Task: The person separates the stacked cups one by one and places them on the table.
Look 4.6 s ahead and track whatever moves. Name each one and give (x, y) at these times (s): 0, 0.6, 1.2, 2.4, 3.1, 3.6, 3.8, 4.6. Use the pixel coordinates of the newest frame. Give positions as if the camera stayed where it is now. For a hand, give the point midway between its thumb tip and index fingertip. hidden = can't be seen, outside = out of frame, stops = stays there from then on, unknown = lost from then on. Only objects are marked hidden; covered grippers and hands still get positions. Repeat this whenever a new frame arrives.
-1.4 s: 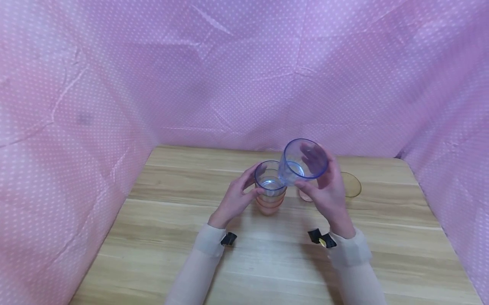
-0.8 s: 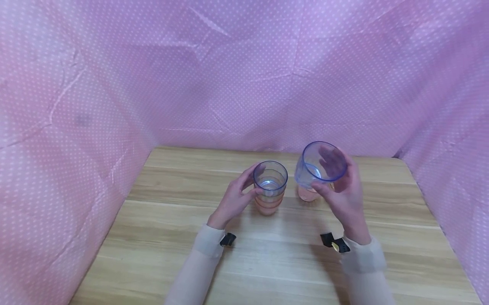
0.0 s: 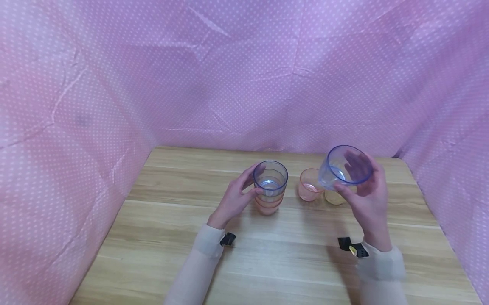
clear blue cup: (345, 169) (354, 172) (363, 175) (386, 181) (383, 185) (379, 190) (377, 191) (374, 194)
right hand: (348, 170) (357, 173) (369, 177) (394, 181) (388, 185) (385, 190) stops

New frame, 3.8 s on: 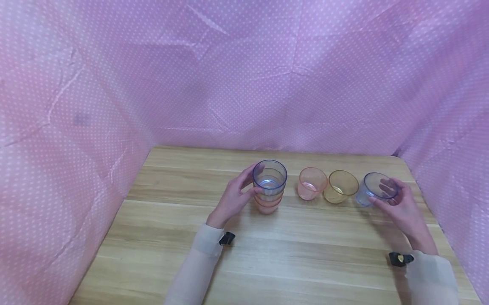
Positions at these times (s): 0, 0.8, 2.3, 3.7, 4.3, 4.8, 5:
right hand: (384, 189) (382, 192) (366, 180) (279, 176) unknown

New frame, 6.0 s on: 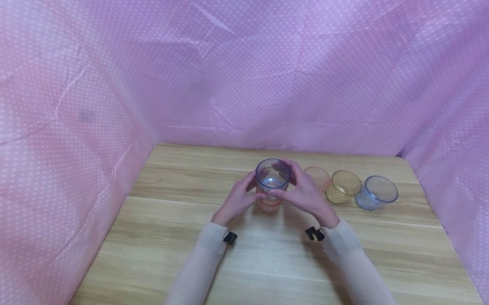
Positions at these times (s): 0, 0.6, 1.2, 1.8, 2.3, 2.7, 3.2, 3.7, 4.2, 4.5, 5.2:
clear blue cup: (273, 177) (272, 177) (273, 177) (273, 176) (274, 176) (273, 177) (274, 176) (275, 174) (279, 173) (283, 172) (297, 172)
right hand: (272, 178) (273, 177) (273, 177) (274, 176) (275, 175) (275, 178) (275, 178) (277, 175) (282, 172) (286, 172) (301, 173)

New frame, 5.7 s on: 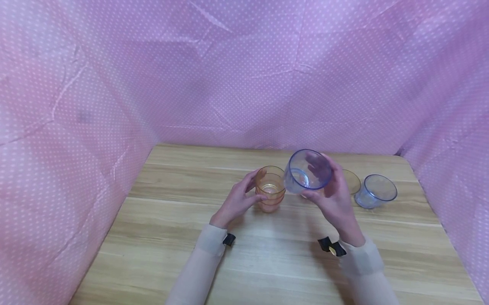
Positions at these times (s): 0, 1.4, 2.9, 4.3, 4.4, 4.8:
clear blue cup: (307, 173) (336, 189) (371, 210) (384, 220) stops
right hand: (311, 174) (341, 189) (376, 211) (390, 219) stops

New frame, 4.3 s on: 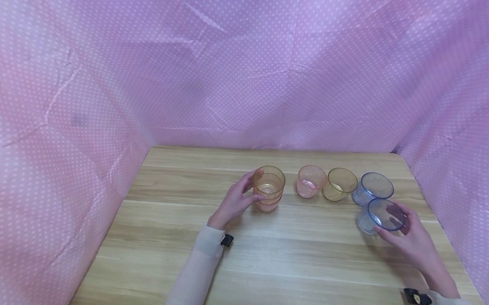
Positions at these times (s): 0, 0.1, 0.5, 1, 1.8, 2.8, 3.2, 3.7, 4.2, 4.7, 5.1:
right hand: (387, 216) (388, 216) (390, 217) (399, 213) (355, 193) (284, 185) (274, 180) (271, 182) stops

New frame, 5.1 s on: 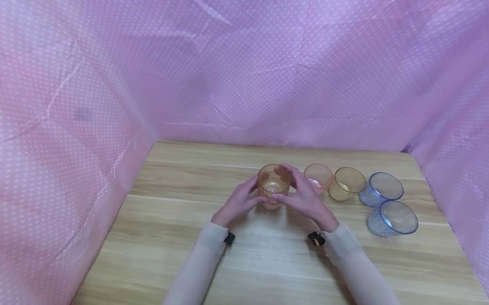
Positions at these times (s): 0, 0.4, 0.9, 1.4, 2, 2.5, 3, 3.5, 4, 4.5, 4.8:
clear amber cup: (274, 181) (274, 183) (274, 183) (274, 182) (274, 183) (275, 183) (276, 183) (278, 182) (283, 181) (294, 182) (303, 185)
right hand: (275, 181) (274, 182) (274, 182) (274, 182) (274, 182) (277, 181) (277, 184) (279, 184) (284, 183) (297, 185) (306, 187)

